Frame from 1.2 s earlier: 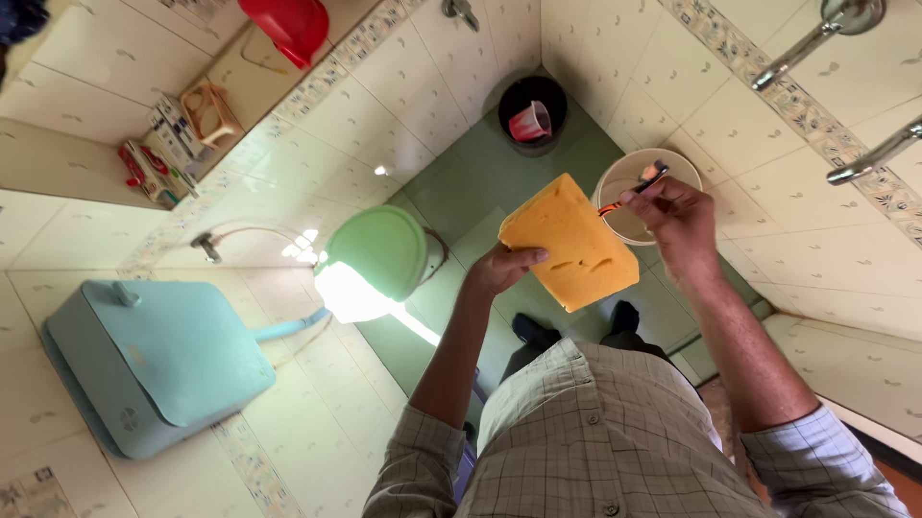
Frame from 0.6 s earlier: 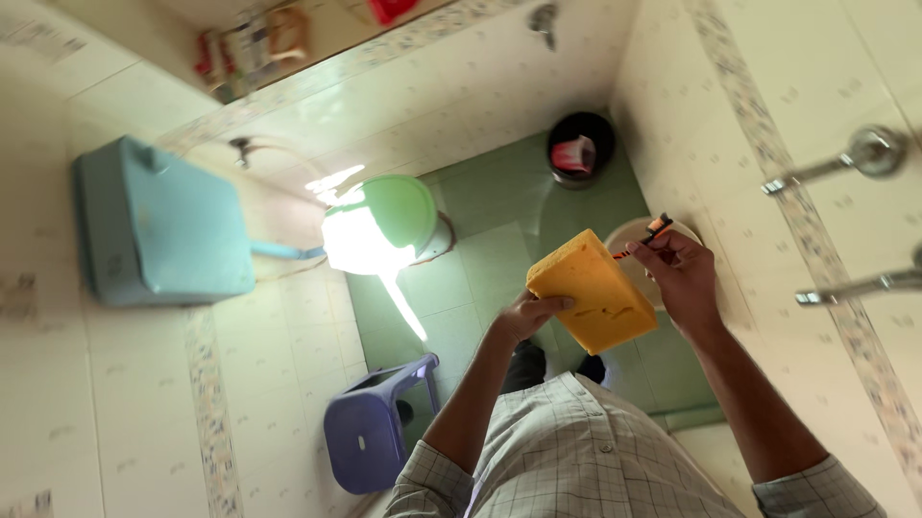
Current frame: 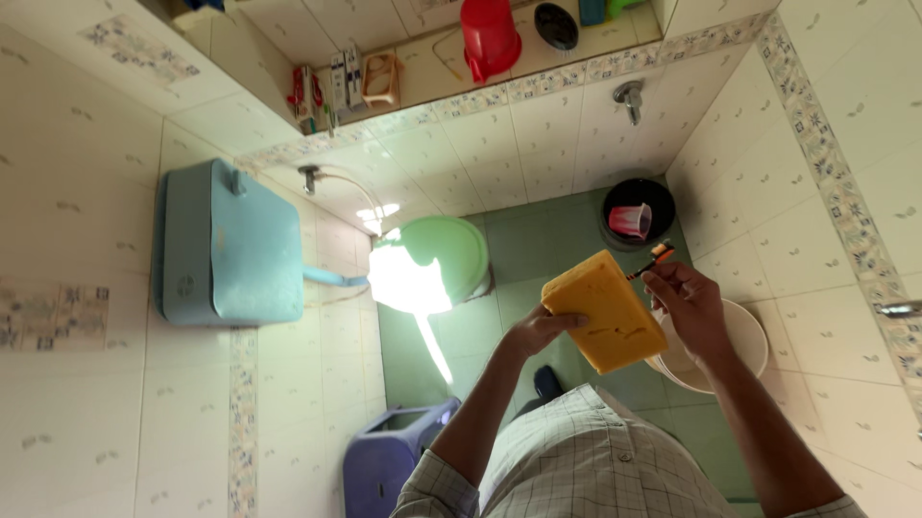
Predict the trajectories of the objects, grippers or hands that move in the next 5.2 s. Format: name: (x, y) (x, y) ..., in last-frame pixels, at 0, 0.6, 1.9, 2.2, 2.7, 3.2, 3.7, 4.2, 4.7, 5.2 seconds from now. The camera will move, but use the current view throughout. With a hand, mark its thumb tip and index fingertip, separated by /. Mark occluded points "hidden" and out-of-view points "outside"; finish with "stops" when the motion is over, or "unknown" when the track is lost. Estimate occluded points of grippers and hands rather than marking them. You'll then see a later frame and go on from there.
yellow sponge with toothbrush: (604, 312) (572, 268) (597, 234) (596, 230) (587, 219) (576, 208) (537, 263) (483, 425) outside outside
red and white plastic mug: (630, 220) (630, 220) (641, 221) (639, 225) (638, 209) (634, 192) (603, 225) (538, 364) outside outside
left hand: (579, 322)/(588, 304) (557, 277)/(562, 266) (591, 232)/(586, 237) (589, 228)/(584, 233) (579, 218)/(577, 223) (562, 207)/(564, 206) (522, 272)/(522, 264) (463, 445)/(461, 419) outside outside
right hand: (648, 278)/(645, 278) (629, 252)/(632, 248) (654, 216)/(649, 226) (661, 217)/(653, 228) (648, 215)/(655, 216) (647, 195)/(653, 197) (627, 254)/(630, 231) (580, 377)/(567, 355) outside outside

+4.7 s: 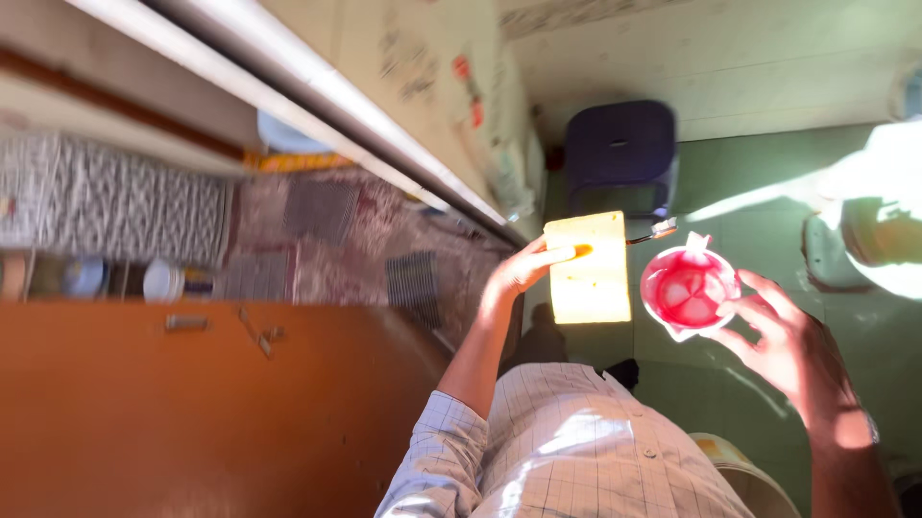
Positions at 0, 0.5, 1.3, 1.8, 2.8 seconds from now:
yellow sponge with toothbrush: (588, 268) (406, 321) (316, 200) (295, 150) (286, 97)
red and white plastic mug: (689, 289) (466, 302) (330, 193) (268, 80) outside
left hand: (568, 256)/(580, 236) (377, 314)/(396, 299) (295, 200)/(312, 196) (272, 142)/(288, 137) (269, 78)/(293, 80)
right hand: (714, 333)/(727, 309) (500, 319)/(489, 298) (340, 218)/(342, 196) (282, 104)/(278, 79) outside

